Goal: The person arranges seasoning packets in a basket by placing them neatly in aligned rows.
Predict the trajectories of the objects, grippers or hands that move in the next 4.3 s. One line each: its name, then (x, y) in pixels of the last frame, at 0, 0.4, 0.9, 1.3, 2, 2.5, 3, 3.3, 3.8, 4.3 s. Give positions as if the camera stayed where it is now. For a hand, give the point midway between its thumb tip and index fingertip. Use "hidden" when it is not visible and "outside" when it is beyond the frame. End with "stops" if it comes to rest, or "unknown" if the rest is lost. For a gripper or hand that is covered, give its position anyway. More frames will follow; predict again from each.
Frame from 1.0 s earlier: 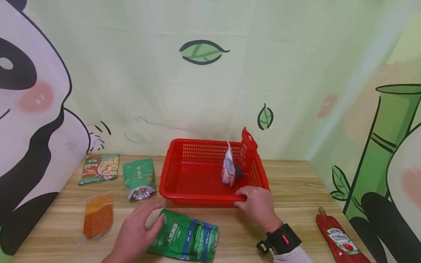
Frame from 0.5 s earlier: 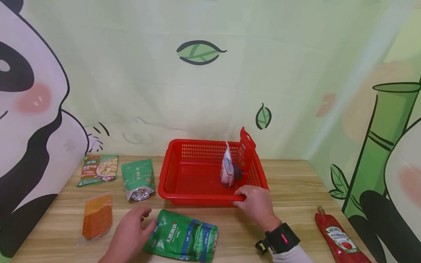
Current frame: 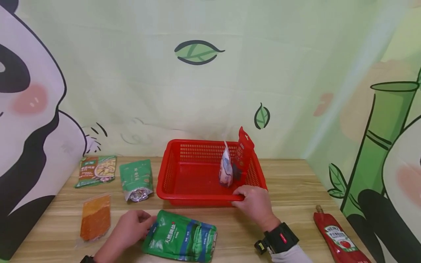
dark green salt pouch with blue stripe: (181, 237) (181, 237) (181, 236) (180, 235) (180, 234) (180, 235) (179, 233) (179, 231) (184, 225) (188, 220)
left hand: (157, 212) (160, 213) (160, 215) (162, 212) (171, 215) (173, 215) (173, 212) (176, 208) (186, 209) (190, 203)

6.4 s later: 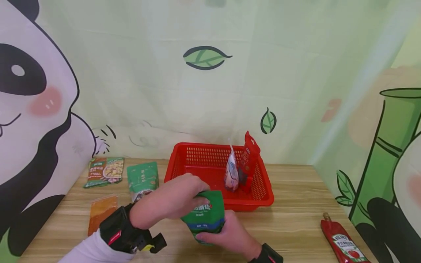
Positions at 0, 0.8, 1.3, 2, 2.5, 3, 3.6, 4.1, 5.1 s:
dark green salt pouch with blue stripe: (205, 216) (208, 216) (213, 209) (217, 194) (217, 190) (206, 189) (199, 183) (194, 183) (202, 199)
left hand: (208, 199) (208, 191) (209, 183) (211, 192) (217, 190) (213, 186) (209, 184) (199, 176) (206, 186)
right hand: (198, 212) (200, 209) (203, 203) (207, 197) unknown

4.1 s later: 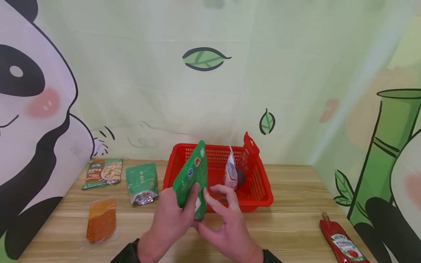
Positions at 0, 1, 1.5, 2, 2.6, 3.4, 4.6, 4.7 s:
dark green salt pouch with blue stripe: (194, 184) (201, 199) (203, 201) (198, 197) (197, 196) (195, 194) (202, 165) (202, 166)
left hand: (199, 177) (206, 187) (208, 188) (202, 184) (201, 183) (200, 181) (206, 156) (206, 156)
right hand: (197, 199) (204, 195) (203, 201) (218, 198) (230, 201) (232, 199) stops

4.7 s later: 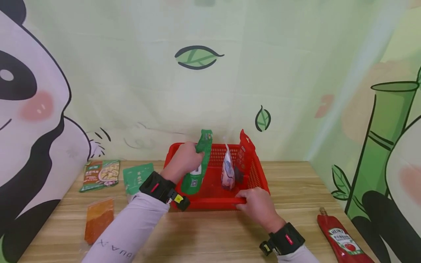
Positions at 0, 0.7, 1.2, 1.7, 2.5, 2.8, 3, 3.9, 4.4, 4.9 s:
dark green salt pouch with blue stripe: (199, 164) (201, 169) (204, 170) (207, 170) (212, 170) (213, 169) (214, 169) (218, 170) stops
left hand: (202, 155) (202, 161) (204, 160) (205, 160) (211, 160) (213, 160) (214, 160) (219, 160) stops

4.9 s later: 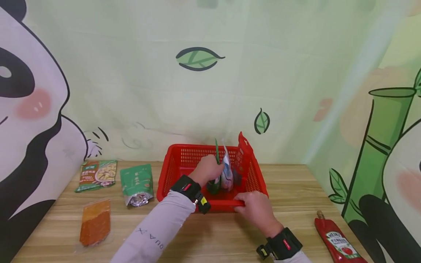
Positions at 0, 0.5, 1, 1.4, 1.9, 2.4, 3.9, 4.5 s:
left hand: (219, 165) (213, 171) (193, 167) (173, 166) (149, 169) (134, 175) (141, 182) (140, 183)

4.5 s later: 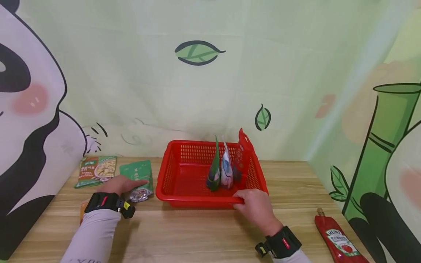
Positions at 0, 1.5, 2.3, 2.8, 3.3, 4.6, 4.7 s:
light green salt pouch with silver bottom: (137, 181) (140, 178) (134, 175) (134, 172) (132, 164) (181, 177) (184, 179)
left hand: (140, 179) (147, 182) (143, 176) (143, 177) (143, 169) (189, 182) (192, 184)

